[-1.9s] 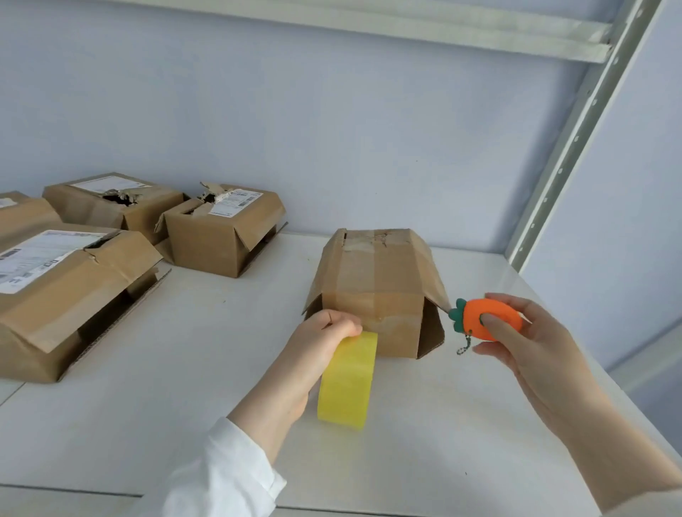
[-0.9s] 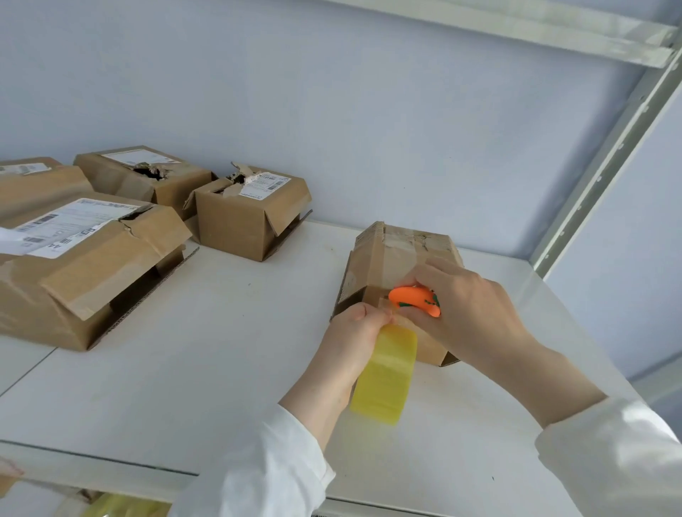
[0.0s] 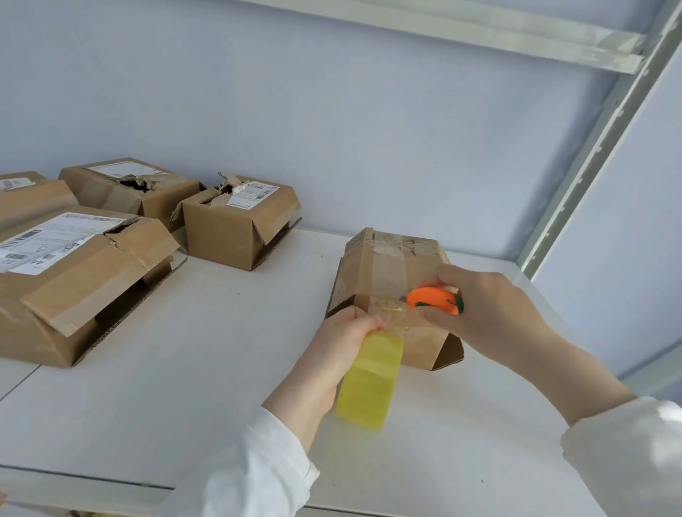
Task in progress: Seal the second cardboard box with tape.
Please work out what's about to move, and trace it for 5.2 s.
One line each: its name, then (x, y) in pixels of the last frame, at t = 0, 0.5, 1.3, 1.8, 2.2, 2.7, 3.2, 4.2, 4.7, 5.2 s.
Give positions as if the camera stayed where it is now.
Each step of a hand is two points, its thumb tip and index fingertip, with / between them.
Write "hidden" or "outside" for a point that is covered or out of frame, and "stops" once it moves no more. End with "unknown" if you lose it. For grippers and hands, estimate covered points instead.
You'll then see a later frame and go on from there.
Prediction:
brown cardboard box: (392, 293) (392, 293) (392, 293) (392, 293) (392, 293) (405, 324) (432, 342) (433, 315) (408, 360) (392, 359)
yellow tape roll: (370, 379) (350, 396) (252, 368) (212, 350) (225, 291) stops
orange carrot-shaped cutter: (434, 300) (397, 297) (295, 291) (256, 300) (247, 288) stops
left hand: (382, 316)/(382, 325) (368, 330)/(370, 345) (254, 334)/(223, 265) (204, 290)/(205, 258) (283, 244)/(302, 205) (382, 254)/(374, 258) (412, 284)/(397, 275) (380, 237)/(389, 249) (404, 248)/(385, 227) (368, 277)/(375, 240)
right hand: (415, 304)/(412, 293) (378, 301)/(380, 288) (242, 286)/(244, 269) (225, 265)/(238, 246) (369, 284)/(373, 258) (469, 294)/(435, 268) (456, 292)/(472, 261) (522, 310)/(489, 291) (475, 313)/(453, 370) (408, 289)/(395, 249)

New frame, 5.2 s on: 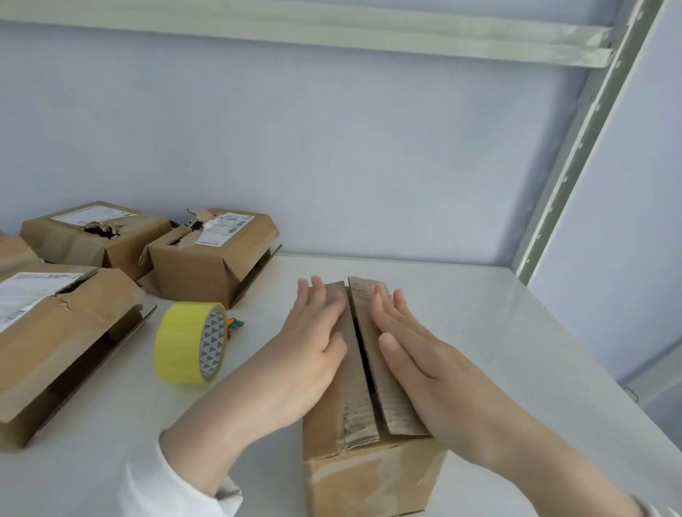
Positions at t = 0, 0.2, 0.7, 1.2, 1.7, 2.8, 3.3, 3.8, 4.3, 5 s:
brown cardboard box: (368, 410) (362, 410) (355, 375) (360, 384) (325, 374) stops
yellow tape roll: (192, 342) (192, 342) (192, 342) (192, 342) (192, 342) (163, 414) (176, 295) (374, 259) (376, 254) (262, 223)
orange carrot-shaped cutter: (232, 325) (232, 325) (232, 325) (232, 325) (232, 325) (235, 329) (288, 198) (548, 201) (473, 413) hidden
left hand: (338, 317)/(344, 274) (352, 326)/(346, 278) (352, 299)/(344, 267) (358, 317)/(344, 281) (220, 254)/(229, 237) (150, 354)/(152, 359) (181, 205)/(146, 225) (396, 121)/(365, 143) (363, 155)/(342, 158) (261, 134)/(253, 140)
right hand: (376, 332)/(362, 286) (374, 358)/(348, 297) (359, 309)/(362, 274) (369, 321)/(371, 284) (370, 217)/(362, 189) (141, 345)/(149, 316) (178, 155)/(196, 171) (557, 176)/(545, 180) (481, 393)/(480, 394) (183, 226)/(209, 235)

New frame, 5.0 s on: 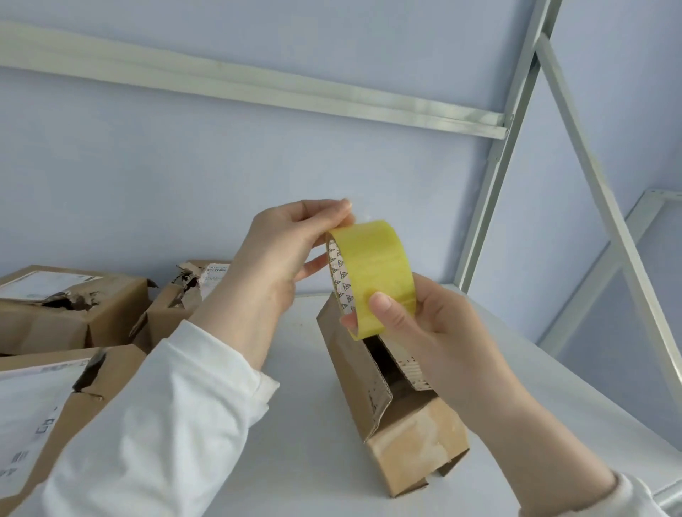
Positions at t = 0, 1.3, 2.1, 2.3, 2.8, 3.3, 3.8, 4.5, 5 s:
brown cardboard box: (396, 405) (409, 395) (412, 400) (414, 400) (414, 402) (413, 401) (411, 408) (411, 400) (411, 400)
yellow tape roll: (371, 279) (444, 339) (438, 340) (438, 339) (435, 336) (430, 327) (465, 356) (534, 498) outside
left hand: (351, 204)/(348, 210) (382, 267)/(377, 271) (381, 309)/(375, 310) (379, 309)/(375, 313) (354, 317)/(365, 318) (383, 296)/(369, 318) (391, 296)/(378, 325) (390, 295)/(376, 316) (391, 295)/(382, 319)
right hand: (373, 295)/(349, 297) (423, 288)/(421, 323) (409, 278)/(420, 322) (410, 278)/(421, 323) (409, 276)/(417, 316) (420, 294)/(401, 326) (447, 309)/(432, 349) (522, 453)/outside (475, 456)/(480, 501)

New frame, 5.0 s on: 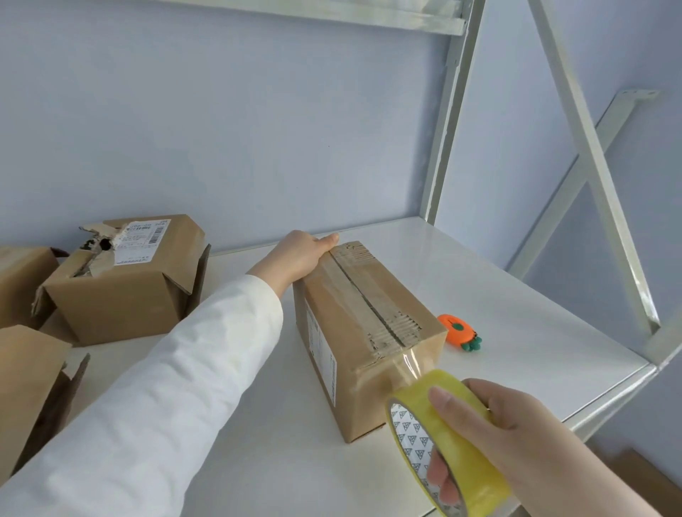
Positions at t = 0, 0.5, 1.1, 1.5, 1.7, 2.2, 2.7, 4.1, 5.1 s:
brown cardboard box: (364, 339) (369, 340) (403, 312) (369, 315) (371, 321) hidden hidden hidden (372, 325)
yellow tape roll: (448, 446) (451, 442) (440, 172) (362, 190) (370, 200) hidden hidden hidden (509, 397)
left hand: (339, 232)/(333, 260) (369, 418)/(443, 303) (375, 244)/(386, 222) (341, 231)/(360, 215) (339, 233)/(359, 221) unknown
right hand: (416, 392)/(423, 434) (418, 372)/(417, 406) (483, 92)/(452, 193) (372, 128)/(363, 188) (355, 125)/(361, 185) unknown

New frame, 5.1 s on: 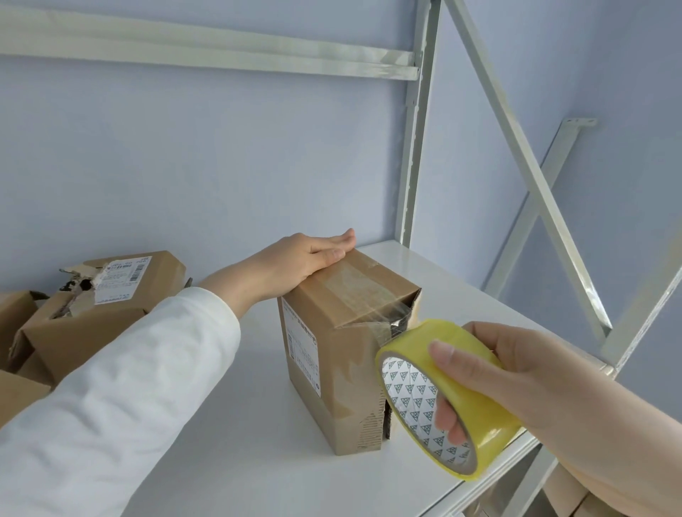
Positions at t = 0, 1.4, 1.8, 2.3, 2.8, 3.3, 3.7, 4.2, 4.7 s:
brown cardboard box: (346, 346) (345, 346) (348, 342) (337, 329) (346, 344) (356, 345) (339, 334) (275, 299) (265, 305)
yellow tape roll: (448, 398) (429, 352) (427, 331) (407, 328) (428, 383) (420, 383) (407, 341) (270, 234) (244, 230)
left hand: (345, 251)/(361, 239) (356, 233)/(378, 242) (365, 240)/(406, 235) (346, 220)/(383, 231) (374, 272)/(398, 253) (389, 332)/(416, 265) (357, 310)/(398, 249) (240, 251)/(269, 207) (231, 285)/(226, 245)
right hand: (427, 356)/(427, 387) (472, 347)/(438, 352) (463, 307)/(427, 324) (440, 302)/(394, 320) (461, 374)/(412, 365) (427, 350)/(401, 357) (403, 292)/(394, 325) (256, 212)/(258, 178) (237, 193)/(222, 184)

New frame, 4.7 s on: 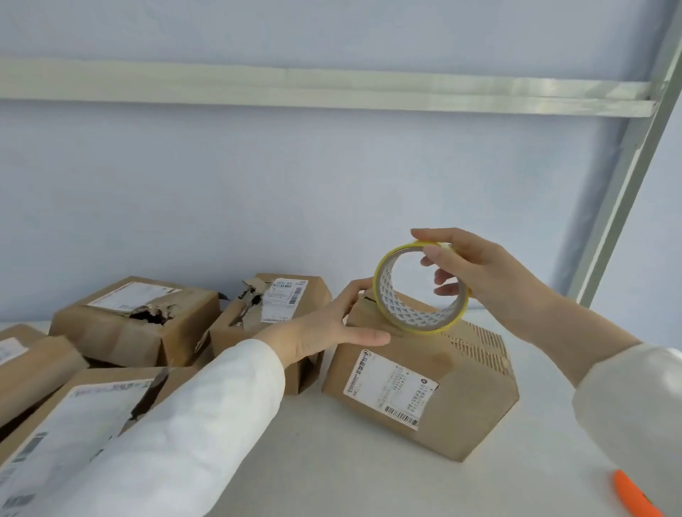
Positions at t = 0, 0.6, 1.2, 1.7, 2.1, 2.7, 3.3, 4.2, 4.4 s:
brown cardboard box: (421, 373) (470, 443) (464, 443) (468, 442) (461, 440) (460, 439) (457, 439) (412, 428) (430, 421)
yellow tape roll: (421, 287) (503, 369) (523, 350) (612, 376) (625, 384) (599, 407) (601, 429) (595, 499) outside
left hand: (388, 339)/(388, 293) (430, 448)/(387, 354) (404, 447)/(398, 354) (424, 453)/(395, 347) (424, 451)/(389, 347) (426, 451)/(384, 350) (559, 464)/(520, 337) (480, 474)/(498, 378) (459, 465)/(488, 376)
right hand: (422, 246)/(406, 233) (478, 342)/(439, 341) (521, 344)/(504, 305) (595, 342)/(536, 353) (612, 349)/(581, 341) (621, 399)/(542, 372) (598, 424)/(529, 385) outside/(576, 432) outside/(589, 483)

